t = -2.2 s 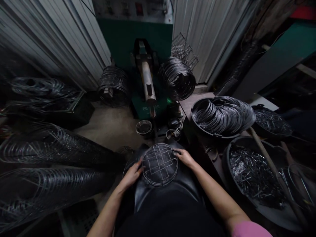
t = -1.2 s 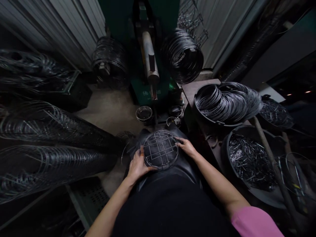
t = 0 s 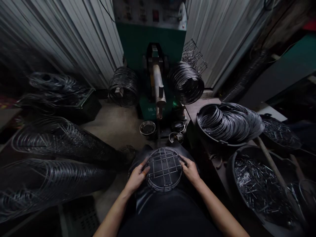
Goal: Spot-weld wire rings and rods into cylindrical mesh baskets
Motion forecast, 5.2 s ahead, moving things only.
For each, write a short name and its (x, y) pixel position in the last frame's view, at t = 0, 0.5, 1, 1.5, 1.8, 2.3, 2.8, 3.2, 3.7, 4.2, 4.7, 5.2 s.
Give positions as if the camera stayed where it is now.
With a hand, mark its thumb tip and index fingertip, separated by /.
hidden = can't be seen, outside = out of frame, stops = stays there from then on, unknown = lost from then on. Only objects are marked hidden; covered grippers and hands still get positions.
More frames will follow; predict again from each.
round wire grid: hidden hidden hidden (123, 156) (155, 153) (165, 162) (164, 167) stops
left hand: (150, 167)/(149, 158) (151, 168)/(150, 158) (157, 184)/(146, 160) (125, 158)/(123, 148) (136, 150)/(139, 145) (147, 157)/(147, 149) (150, 166)/(150, 158) (151, 165)/(150, 158) (155, 174)/(148, 161) (159, 183)/(147, 162) (169, 141)/(165, 142) (149, 155)/(146, 163)
right hand: (180, 161)/(177, 155) (180, 162)/(177, 156) (179, 164)/(177, 157) (186, 157)/(183, 152) (176, 158)/(172, 151) (180, 151)/(176, 149) (176, 151)/(172, 149) (178, 158)/(176, 153) (179, 161)/(177, 155) (180, 161)/(180, 154) (188, 151)/(186, 148) (179, 156)/(179, 160)

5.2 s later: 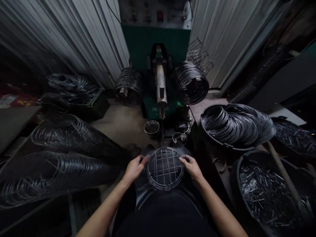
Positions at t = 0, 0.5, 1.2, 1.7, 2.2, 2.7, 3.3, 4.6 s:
cylindrical wire mesh basket: (165, 169) (164, 169) (164, 168) (165, 168) (162, 173) (160, 153) (163, 149) (165, 144)
round wire grid: (165, 167) (164, 167) (164, 166) (165, 166) (162, 171) (159, 160) (162, 156) (165, 147)
left hand: (150, 155)/(147, 162) (151, 163)/(149, 170) (151, 165)/(149, 171) (161, 143)/(159, 145) (163, 157)/(164, 151) (154, 163)/(153, 144) (157, 154)/(155, 139) (160, 151)/(162, 137)
right hand: (179, 158)/(180, 161) (178, 156)/(180, 160) (178, 156)/(180, 160) (188, 154)/(188, 151) (191, 154)/(190, 152) (190, 166)/(188, 163) (185, 152)/(183, 150) (171, 151)/(173, 147)

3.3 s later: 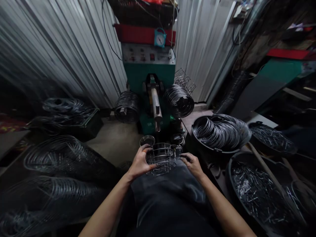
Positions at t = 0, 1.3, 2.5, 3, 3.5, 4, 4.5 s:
cylindrical wire mesh basket: (161, 159) (162, 154) (161, 151) (159, 145) (157, 142) (156, 140) (157, 140)
round wire grid: (161, 166) (162, 157) (161, 159) (159, 152) (157, 150) (157, 146) (157, 146)
left hand: (156, 165)/(153, 150) (159, 162)/(159, 148) (156, 155)/(156, 143) (154, 149)/(154, 138) (155, 143)/(153, 134) (156, 139)/(153, 130) (156, 139)/(153, 130)
right hand: (180, 159)/(179, 158) (168, 160)/(169, 156) (164, 155)/(160, 155) (161, 149)/(157, 149) (161, 142)/(158, 142) (160, 138)/(157, 139) (161, 138)/(157, 136)

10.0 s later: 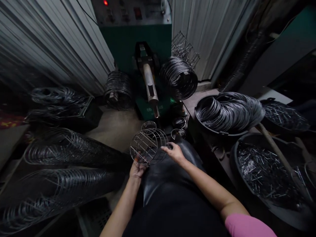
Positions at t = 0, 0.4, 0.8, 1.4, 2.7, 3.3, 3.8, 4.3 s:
cylindrical wire mesh basket: (149, 147) (148, 147) (153, 142) (157, 138) (157, 141) (158, 132) (159, 132) (158, 129)
round wire grid: (144, 148) (145, 150) (155, 148) (159, 142) (158, 148) (158, 139) (160, 139) (159, 136)
left hand: (141, 155)/(140, 152) (137, 153)/(136, 153) (143, 145)/(137, 135) (148, 143)/(147, 131) (150, 142)/(148, 130) (149, 133)/(147, 123) (149, 133)/(147, 124) (151, 126)/(148, 119)
right hand: (161, 147)/(164, 145) (167, 150)/(168, 147) (186, 147)/(185, 147) (171, 141)/(169, 142) (163, 145)/(160, 143) (162, 136)/(158, 135) (161, 135)/(159, 135) (161, 128)/(159, 128)

